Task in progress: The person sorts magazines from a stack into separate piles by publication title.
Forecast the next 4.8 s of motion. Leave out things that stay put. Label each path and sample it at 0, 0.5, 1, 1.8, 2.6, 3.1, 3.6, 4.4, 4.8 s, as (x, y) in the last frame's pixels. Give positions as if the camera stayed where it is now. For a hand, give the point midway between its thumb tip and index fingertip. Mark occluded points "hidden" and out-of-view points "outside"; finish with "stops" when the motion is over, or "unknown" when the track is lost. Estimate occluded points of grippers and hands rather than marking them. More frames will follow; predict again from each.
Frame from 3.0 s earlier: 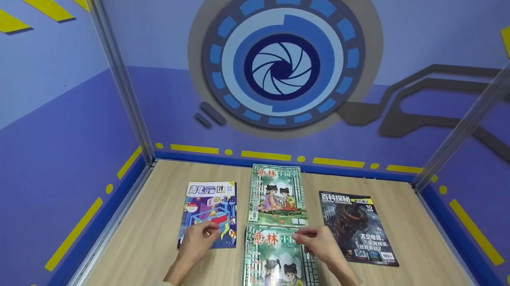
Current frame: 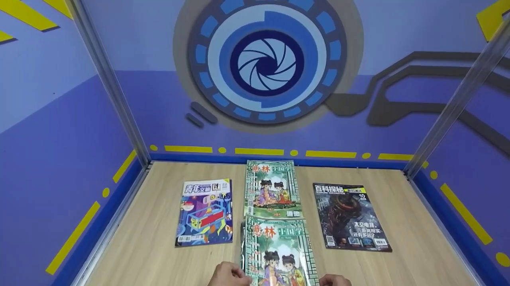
green magazine with two girls on the cover: (279, 262) (282, 260) (282, 256) (278, 240) (277, 218) (276, 207) (276, 200) (274, 190) (273, 189)
left hand: (251, 282) (253, 281) (252, 277) (251, 258) (250, 231) (251, 217) (252, 207) (250, 200) (249, 202)

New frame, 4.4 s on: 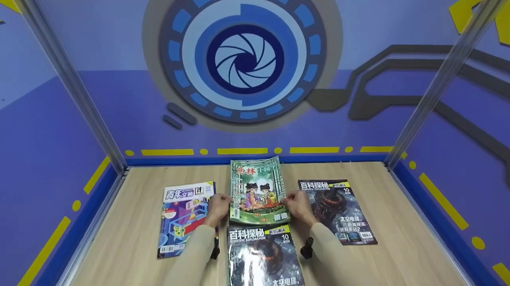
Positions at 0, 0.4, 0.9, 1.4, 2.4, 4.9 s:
left hand: (235, 202) (234, 204) (234, 207) (234, 207) (230, 229) unknown
right hand: (286, 204) (286, 203) (286, 204) (288, 203) (299, 232) (302, 284)

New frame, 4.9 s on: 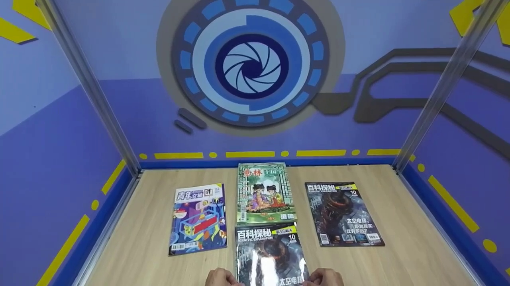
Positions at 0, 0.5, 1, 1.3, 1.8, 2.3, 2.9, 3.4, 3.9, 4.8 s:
dark science magazine: (272, 262) (273, 263) (277, 259) (282, 255) (295, 247) (312, 235) (329, 221) (337, 218) (341, 217) (343, 216)
right hand: (309, 285) (310, 284) (313, 281) (317, 278) (331, 266) (345, 255) (362, 238) (367, 232) (372, 230) (376, 230)

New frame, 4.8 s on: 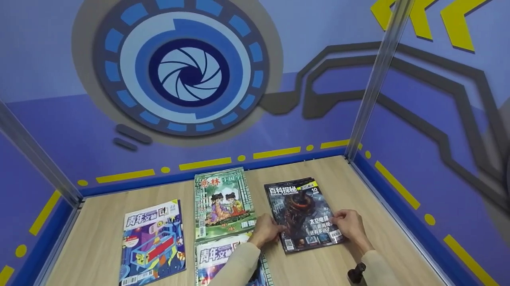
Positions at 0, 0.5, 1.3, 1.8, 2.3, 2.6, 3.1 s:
left hand: (286, 233) (285, 230) (283, 232) (274, 231) (264, 234) (256, 239) (244, 248)
right hand: (334, 222) (334, 222) (334, 223) (336, 220) (322, 228) (311, 235) (295, 251)

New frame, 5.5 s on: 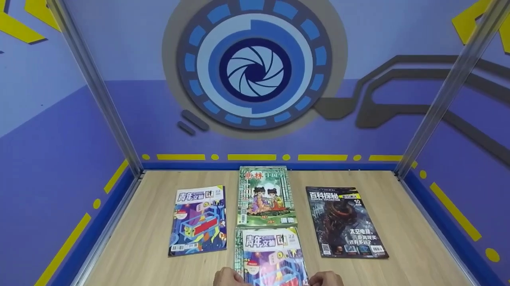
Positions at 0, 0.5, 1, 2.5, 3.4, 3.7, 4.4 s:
colorful purple illustrated magazine: hidden hidden (274, 262) (257, 251) (255, 248) (245, 242) (218, 228)

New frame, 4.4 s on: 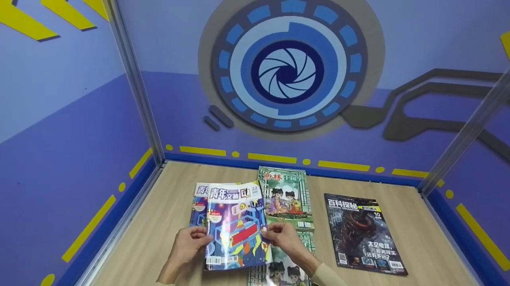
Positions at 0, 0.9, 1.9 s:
colorful purple illustrated magazine: (237, 224) (216, 215) (217, 215)
left hand: (213, 236) (197, 222) (194, 221)
right hand: (266, 236) (244, 226) (241, 228)

